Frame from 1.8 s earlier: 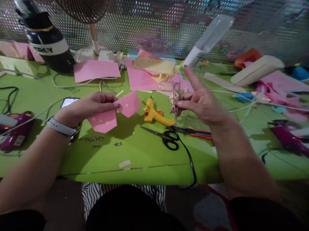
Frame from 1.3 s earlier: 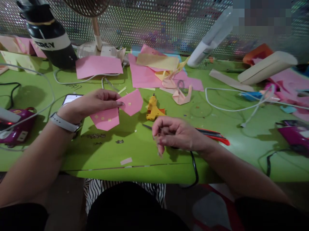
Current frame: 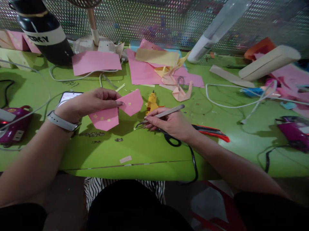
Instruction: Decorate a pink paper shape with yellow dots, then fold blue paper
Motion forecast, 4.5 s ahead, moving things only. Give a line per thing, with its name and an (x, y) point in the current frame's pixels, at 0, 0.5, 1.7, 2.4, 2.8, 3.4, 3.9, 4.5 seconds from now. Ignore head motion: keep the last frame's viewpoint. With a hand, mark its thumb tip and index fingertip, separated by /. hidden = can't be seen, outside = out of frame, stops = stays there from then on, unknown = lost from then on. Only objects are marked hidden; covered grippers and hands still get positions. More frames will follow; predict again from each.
pink paper glasses: (118, 108) (118, 108) (127, 121) (129, 123) stops
metal tweezers: (161, 115) (162, 122) (186, 118) (183, 122) (183, 124) (180, 126) (180, 127) (183, 125)
tiny yellow paper dot: (135, 128) (135, 129) (142, 114) (142, 117) stops
left hand: (125, 106)/(126, 109) (125, 106)/(126, 109) (134, 117)/(133, 122) (137, 121)/(135, 125) stops
right hand: (145, 120)/(146, 121) (144, 126)/(143, 126) (161, 116)/(155, 116) (158, 120)/(152, 120) (158, 120)/(152, 122) (156, 122)/(152, 122) (155, 123)/(151, 122) (159, 120)/(154, 120)

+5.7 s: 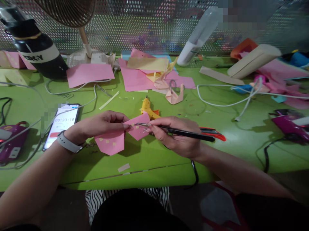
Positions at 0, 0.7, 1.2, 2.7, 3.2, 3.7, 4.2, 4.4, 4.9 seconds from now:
pink paper glasses: (124, 132) (124, 133) (123, 134) (118, 139) stops
metal tweezers: (175, 132) (176, 132) (177, 134) (162, 105) (161, 106) (169, 98) (151, 114) (151, 113) (149, 116)
tiny yellow paper dot: (134, 126) (135, 127) (134, 130) (127, 134) (127, 135) (128, 135) (128, 131) (129, 132) hidden
left hand: (132, 128)/(132, 133) (133, 131)/(133, 134) (131, 133)/(131, 137) (124, 139)/(127, 142) (125, 139)/(129, 142) (124, 139)/(127, 143) (125, 135)/(125, 139) (125, 138)/(126, 140) (132, 135)/(126, 139)
right hand: (151, 127)/(146, 128) (150, 128)/(145, 127) (148, 133)/(141, 131) (139, 123)/(134, 120) (139, 125)/(134, 122) (144, 117)/(137, 112) (138, 129)/(132, 116) (139, 129)/(132, 116) (138, 131)/(129, 118)

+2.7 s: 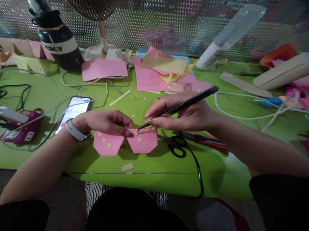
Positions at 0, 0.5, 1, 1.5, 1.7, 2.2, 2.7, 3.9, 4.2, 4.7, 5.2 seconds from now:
pink paper glasses: (126, 137) (125, 138) (125, 136) (126, 135) (126, 137) (125, 136) (126, 134) (126, 132) (117, 121) (107, 112) (109, 112)
metal tweezers: (178, 108) (177, 110) (190, 103) (163, 116) (164, 116) (161, 119) (161, 118) (161, 121) (173, 112) (152, 135) (140, 152)
tiny yellow paper dot: (136, 134) (136, 135) (136, 134) (137, 131) (137, 132) hidden hidden hidden hidden (115, 105) (117, 105)
left hand: (132, 138)/(134, 141) (133, 138)/(136, 142) (132, 138)/(134, 142) (134, 134)/(132, 138) (133, 137)/(133, 139) (141, 135)/(133, 138) (139, 130)/(135, 136) (131, 135)/(126, 134) (124, 123)/(125, 122) (120, 114)/(118, 109) (120, 114)/(120, 110)
right hand: (150, 124)/(145, 120) (150, 126)/(144, 123) (158, 120)/(150, 113) (148, 130)/(143, 116) (148, 130)/(143, 115) (146, 132)/(139, 117) (147, 132)/(140, 116) (143, 127)/(140, 111) (169, 110)/(152, 98) (143, 140)/(140, 136) (159, 126)/(154, 115)

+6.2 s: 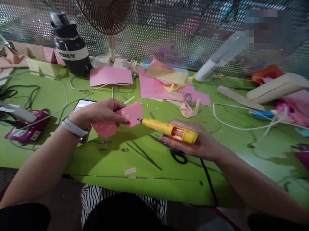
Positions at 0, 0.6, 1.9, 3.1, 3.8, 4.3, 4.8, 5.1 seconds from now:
metal tweezers: (145, 155) (145, 155) (145, 155) (145, 155) (145, 155) (145, 155) (147, 144) (168, 142)
yellow glue gun: (169, 130) (163, 132) (162, 135) (162, 135) (165, 133) (167, 122) (161, 116) (161, 116)
left hand: (131, 124)/(131, 122) (134, 128)/(133, 125) (135, 129)/(133, 127) (133, 129)/(133, 127) (134, 128)/(133, 126) (131, 118)/(130, 116) stops
right hand: (161, 141)/(169, 139) (157, 141)/(164, 140) (158, 145)/(163, 141) (161, 144)/(163, 141) (160, 142)/(166, 140) (171, 127)/(170, 121) (155, 151)/(158, 152) (174, 141)/(169, 140)

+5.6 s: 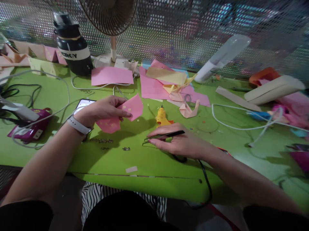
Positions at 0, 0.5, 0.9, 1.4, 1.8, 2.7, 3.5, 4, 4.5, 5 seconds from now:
metal tweezers: (163, 135) (164, 116) (160, 116) (160, 116) (160, 116) (160, 116) (162, 115) (190, 100) (153, 136) (148, 141)
left hand: (133, 118)/(133, 116) (133, 117)/(132, 116) (131, 119)/(132, 116) (133, 118)/(133, 116) (133, 117)/(132, 116) (133, 117)/(132, 116) (133, 117)/(131, 117) (133, 118)/(131, 118) (131, 114)/(128, 112) (131, 114)/(128, 114)
right hand: (150, 142)/(147, 142) (151, 119)/(147, 116) (149, 120)/(144, 118) (149, 120)/(145, 119) (148, 120)/(144, 118) (148, 120)/(144, 117) (149, 120)/(146, 118) (172, 101)/(169, 99) (149, 131)/(140, 130) (164, 128)/(156, 128)

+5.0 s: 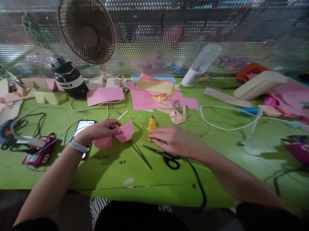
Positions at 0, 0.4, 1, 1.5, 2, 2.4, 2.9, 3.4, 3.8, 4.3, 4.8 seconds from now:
black scissors: (166, 156) (166, 156) (166, 156) (171, 159) (172, 159) (172, 159) (173, 159) (171, 160) (173, 161) (158, 158) (156, 152)
thin yellow paper strip: (122, 116) (122, 116) (122, 116) (121, 118) (118, 120) (122, 115) (113, 104) (119, 128) (123, 155) (125, 160) (126, 135)
left hand: (123, 132)/(122, 131) (127, 133)/(125, 133) (121, 117)/(120, 117) (119, 118)/(121, 117) (118, 118)/(117, 120) (118, 119)/(118, 119) (114, 112)/(113, 112) (125, 129)/(128, 128) (133, 151)/(136, 157) (131, 151)/(137, 154) (127, 140)/(135, 148)

